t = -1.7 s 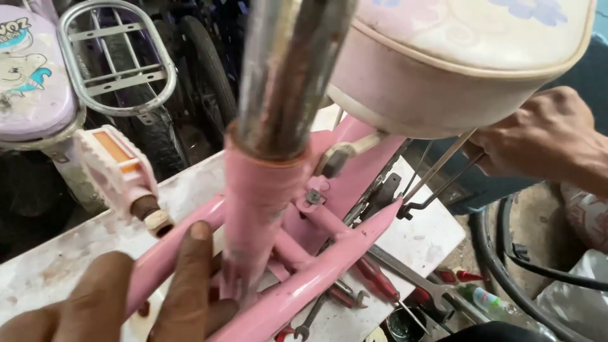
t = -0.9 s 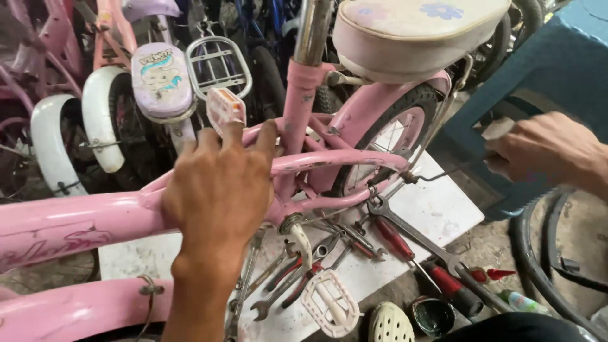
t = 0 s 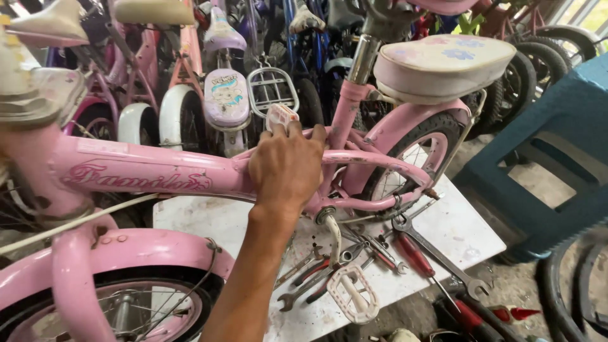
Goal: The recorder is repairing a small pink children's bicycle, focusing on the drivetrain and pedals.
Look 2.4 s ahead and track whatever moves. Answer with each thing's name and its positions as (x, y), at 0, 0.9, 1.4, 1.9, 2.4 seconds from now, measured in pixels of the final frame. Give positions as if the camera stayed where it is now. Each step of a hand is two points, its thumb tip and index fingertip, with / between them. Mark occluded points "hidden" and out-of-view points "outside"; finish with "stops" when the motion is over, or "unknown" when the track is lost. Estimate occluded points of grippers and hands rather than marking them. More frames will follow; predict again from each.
small pink children's bicycle: (309, 181) (312, 176) (325, 142) (354, 118) (339, 246)
left hand: (312, 148)/(311, 134) (333, 165)/(319, 136) (346, 172)/(322, 130) (321, 161)/(327, 143) (234, 172)/(243, 166)

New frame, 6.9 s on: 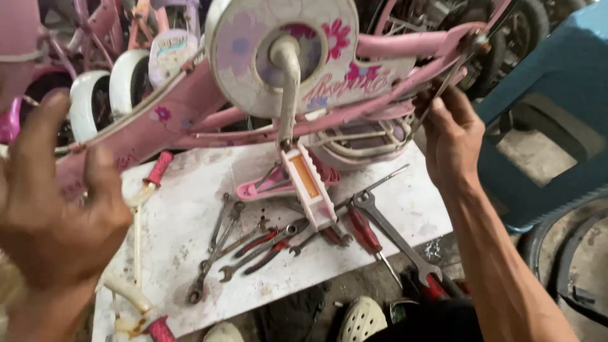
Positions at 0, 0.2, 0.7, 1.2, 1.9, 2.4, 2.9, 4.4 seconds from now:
small pink children's bicycle: (266, 100) (266, 110) (261, 89) (230, 93) (241, 117) (243, 98) (255, 91) (249, 104)
offset ring wrench: hidden (307, 321) (307, 321) hidden hidden hidden hidden (427, 106)
left hand: (80, 149)/(64, 117) (83, 137)/(76, 102) (139, 106)/(135, 112) (125, 104)/(126, 115) (134, 125)/(135, 121) (135, 104)/(135, 116) (132, 84)/(134, 100) (167, 66)/(168, 91)
right hand: (437, 104)/(435, 84) (426, 111)/(433, 85) (386, 149)/(401, 115) outside/(242, 331) (295, 339)/(282, 332) unknown

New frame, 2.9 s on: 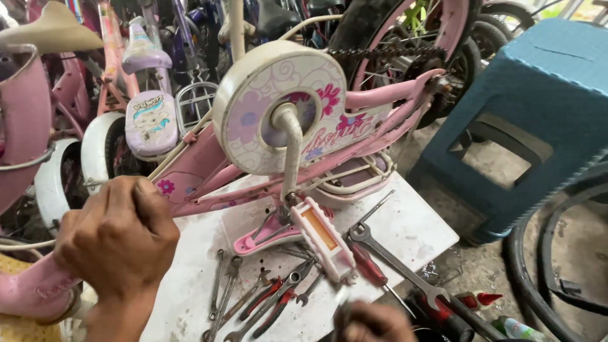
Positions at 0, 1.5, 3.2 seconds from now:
small pink children's bicycle: (257, 161) (251, 174) (261, 171)
offset ring wrench: hidden (411, 148) (398, 150)
small metal axle nut: (442, 86) (442, 86) (421, 90)
left hand: (142, 178)/(140, 191) (174, 155)/(173, 176) (229, 314)/(220, 289)

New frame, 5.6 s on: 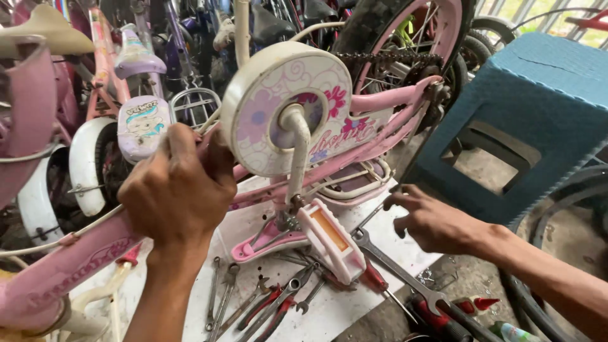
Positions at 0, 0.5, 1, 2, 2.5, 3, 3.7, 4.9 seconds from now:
offset ring wrench: (418, 157) (429, 153) (402, 214) (390, 241) stops
left hand: (223, 134)/(188, 149) (223, 138)/(187, 150) (223, 133)/(187, 150) (219, 134)/(182, 150) (209, 141)/(179, 159) (213, 140)/(181, 163) (213, 140)/(180, 157) (213, 137)/(179, 158)
right hand: (410, 225)/(395, 226) (410, 178)/(412, 184) (401, 226)/(404, 234) (439, 85)/(447, 91) (433, 88)/(444, 90) (432, 91)/(445, 91) (430, 96)/(448, 89) (433, 89)/(442, 99)

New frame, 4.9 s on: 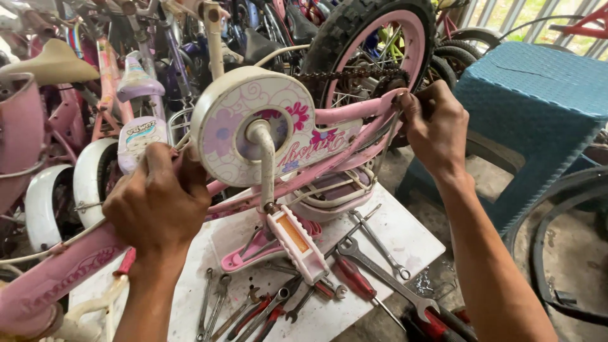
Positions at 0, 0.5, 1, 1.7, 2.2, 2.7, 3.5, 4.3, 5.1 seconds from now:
right hand: (402, 95)/(413, 104) (408, 96)/(418, 100) (407, 103)/(419, 102) (404, 103)/(417, 99) (407, 98)/(422, 100) (412, 102)/(424, 104) (408, 104)/(422, 102) (404, 109)/(419, 101) (408, 100)/(421, 101)

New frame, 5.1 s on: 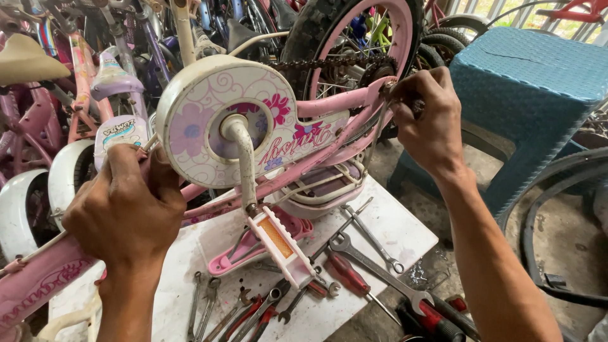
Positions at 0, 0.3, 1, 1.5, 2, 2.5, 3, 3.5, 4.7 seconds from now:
right hand: (394, 90)/(408, 91) (395, 93)/(409, 93) (390, 93)/(409, 88) (392, 94)/(406, 90) (389, 103)/(403, 94) (385, 98)/(402, 93) (390, 92)/(408, 89) (390, 97)/(409, 90) (398, 99)/(412, 98)

